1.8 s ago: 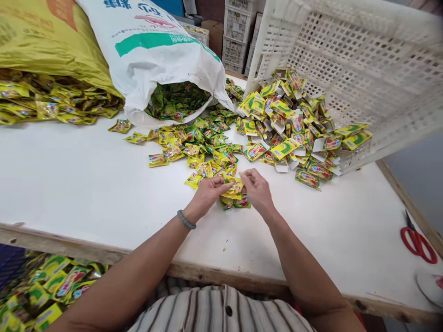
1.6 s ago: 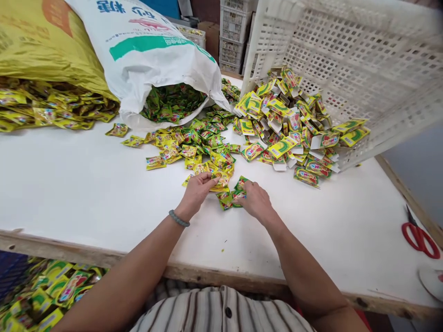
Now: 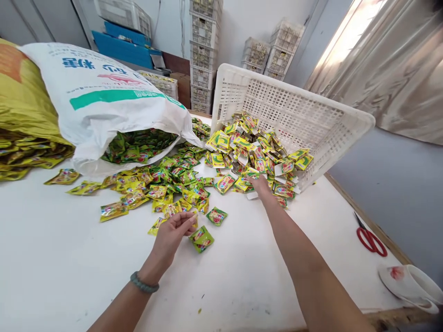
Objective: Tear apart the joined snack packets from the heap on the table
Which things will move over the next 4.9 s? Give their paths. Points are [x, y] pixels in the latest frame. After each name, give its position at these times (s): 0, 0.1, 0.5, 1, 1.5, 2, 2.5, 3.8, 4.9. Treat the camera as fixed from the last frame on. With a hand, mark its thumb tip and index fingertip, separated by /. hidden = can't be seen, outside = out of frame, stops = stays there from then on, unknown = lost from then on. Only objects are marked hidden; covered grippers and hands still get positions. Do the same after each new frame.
green snack packet: hidden [242, 180] [218, 209] [221, 206] [209, 213] hidden hidden hidden hidden
yellow-green Twins snack box: hidden [233, 192] [204, 212] [195, 231] [195, 233] [193, 228] [190, 231] [189, 238] [194, 283]
yellow-green Twins snack box: [225, 184] [225, 184] [225, 184] [225, 184] [225, 184] [225, 184] [225, 184] [225, 184] [215, 193]
left hand: [199, 216]/[195, 217] [199, 216]/[196, 217] [209, 227]/[202, 203] [203, 223]/[205, 223] [205, 230]/[204, 223] [202, 227]/[201, 217] [190, 214]/[188, 204] [192, 220]/[187, 215] [206, 238]/[206, 239]

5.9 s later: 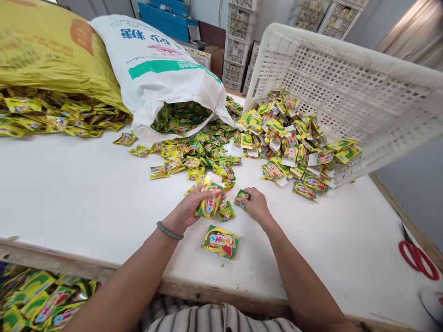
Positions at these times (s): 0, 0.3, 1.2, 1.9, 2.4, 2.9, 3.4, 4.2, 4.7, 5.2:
yellow-green Twins snack box: [210, 199] [223, 211] [210, 204] [204, 199] [210, 205] [214, 212] [216, 207] [214, 203] [221, 197] [215, 204]
green snack packet: [242, 198] [240, 183] [222, 183] [214, 178] [223, 186] hidden hidden hidden hidden hidden
yellow snack packet: hidden hidden hidden [220, 195] [244, 181] [228, 191] [227, 186] hidden hidden hidden
left hand: [219, 191]/[221, 190] [233, 202]/[231, 196] [221, 191]/[216, 184] [215, 186]/[207, 178] [222, 193]/[214, 186] [226, 200]/[223, 191] [225, 196]/[222, 187] [222, 186]/[216, 180] [226, 193]/[224, 180] [221, 188]/[215, 182]
right hand: [238, 196]/[239, 192] [238, 180]/[240, 182] [227, 182]/[225, 175] [220, 197]/[223, 198] [240, 182]/[242, 183] [225, 193]/[230, 194] [229, 187]/[232, 186] [226, 190]/[223, 188] [230, 188]/[232, 179] [225, 193]/[224, 191]

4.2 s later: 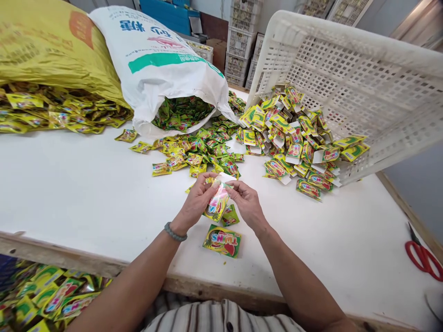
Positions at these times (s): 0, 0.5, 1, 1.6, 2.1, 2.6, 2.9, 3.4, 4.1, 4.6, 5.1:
yellow-green Twins snack box: [217, 202] [223, 196] [218, 203] [214, 201] [225, 246] stops
yellow snack packet: hidden hidden hidden hidden [234, 179] [225, 192] [226, 188] [226, 189] [229, 193] [242, 192] [234, 191]
green snack packet: [230, 215] [230, 215] [230, 215] [230, 215] [230, 215] [230, 215] [230, 215] [230, 215] [230, 215] [229, 213] [224, 187]
left hand: [224, 184]/[219, 179] [229, 191]/[226, 179] [224, 187]/[217, 180] [222, 184]/[215, 180] [238, 219]/[239, 217] [226, 189]/[225, 189] [231, 193]/[228, 191] [224, 184]/[222, 190] [232, 192]/[222, 194] [231, 213]/[222, 206] [228, 190]/[222, 184]
right hand: [228, 189]/[225, 187] [233, 187]/[235, 177] [228, 191]/[227, 190] [229, 195]/[223, 188] [241, 173]/[241, 178] [223, 195]/[228, 190] [229, 192]/[226, 187] [233, 188]/[234, 188] [228, 190]/[230, 190] [242, 186]/[245, 191] [232, 188]/[236, 192]

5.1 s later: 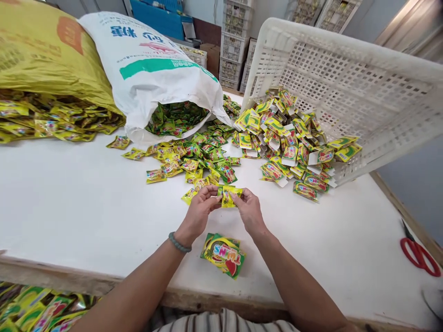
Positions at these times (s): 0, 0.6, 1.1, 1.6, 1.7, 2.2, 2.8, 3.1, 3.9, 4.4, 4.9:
yellow snack packet: [231, 196] [293, 166] [255, 190] [253, 189] [247, 193] [251, 194] [244, 193] [244, 192] [240, 192] stops
yellow-green Twins snack box: hidden hidden [236, 186] [225, 200] [223, 203] [229, 208] [225, 212] [225, 212] [223, 214] [223, 211] [225, 208]
left hand: [225, 195]/[219, 189] [229, 193]/[222, 192] [227, 195]/[220, 186] [232, 202]/[229, 197] [231, 201]/[229, 197] [235, 206]/[236, 199] [236, 207]/[237, 197] [238, 211]/[238, 201] [235, 209]/[235, 197] [234, 206]/[233, 193] [234, 206]/[233, 191]
right hand: [229, 193]/[233, 196] [281, 162]/[280, 164] [249, 188]/[249, 185] [245, 189]/[246, 185] [243, 193]/[243, 189] [244, 195]/[246, 192] [240, 190]/[246, 194] [241, 193]/[245, 192] [236, 197]/[241, 196] [238, 195]/[241, 192] [240, 192]/[245, 194]

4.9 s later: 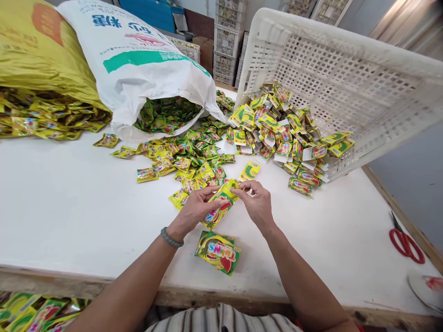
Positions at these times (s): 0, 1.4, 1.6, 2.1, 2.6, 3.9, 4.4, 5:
yellow-green Twins snack box: [218, 206] [216, 208] [216, 211] [213, 209] [215, 206] [217, 258] stops
yellow-green Twins snack box: [224, 184] [224, 184] [224, 184] [224, 184] [224, 184] [229, 187] [230, 189] [222, 211]
yellow snack packet: hidden hidden hidden hidden hidden hidden [200, 197] [218, 199]
left hand: [228, 203]/[226, 188] [226, 202]/[224, 189] [227, 204]/[224, 190] [222, 193]/[217, 189] [221, 192]/[215, 186] [217, 203]/[217, 201] [204, 197]/[198, 198] [218, 191]/[211, 194]
right hand: [233, 189]/[238, 191] [228, 193]/[226, 189] [226, 194]/[220, 190] [225, 196]/[224, 202] [227, 194]/[220, 191] [234, 197]/[230, 183] [232, 195]/[233, 180] [220, 194]/[222, 194]

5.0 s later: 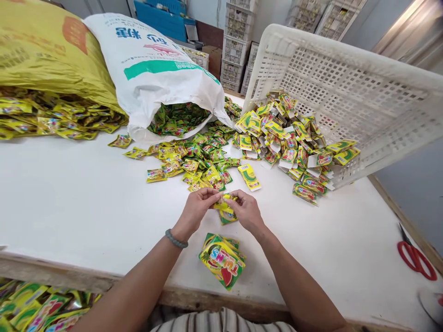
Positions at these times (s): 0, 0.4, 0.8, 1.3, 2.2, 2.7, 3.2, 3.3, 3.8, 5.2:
yellow-green Twins snack box: [227, 214] [222, 209] [224, 202] [218, 214] [213, 207] [217, 210] [218, 212] stops
yellow snack packet: [224, 202] [238, 197] [239, 193] [234, 202] hidden hidden hidden hidden hidden hidden
green snack packet: hidden hidden hidden hidden [237, 187] [236, 196] [243, 196] [241, 193] [236, 197] hidden
left hand: [225, 194]/[217, 197] [228, 203]/[217, 203] [232, 199]/[227, 196] [228, 206]/[223, 204] [222, 197]/[216, 196] [227, 199]/[222, 197] [228, 200]/[223, 201] [228, 200]/[223, 200] [231, 204]/[227, 201] [228, 198]/[225, 189]
right hand: [226, 197]/[228, 197] [238, 194]/[242, 198] [243, 190]/[244, 190] [234, 198]/[232, 197] [239, 189]/[248, 193] [238, 199]/[242, 195] [241, 193]/[245, 192] [241, 191]/[248, 192] [233, 192]/[242, 197] [224, 198]/[220, 199]

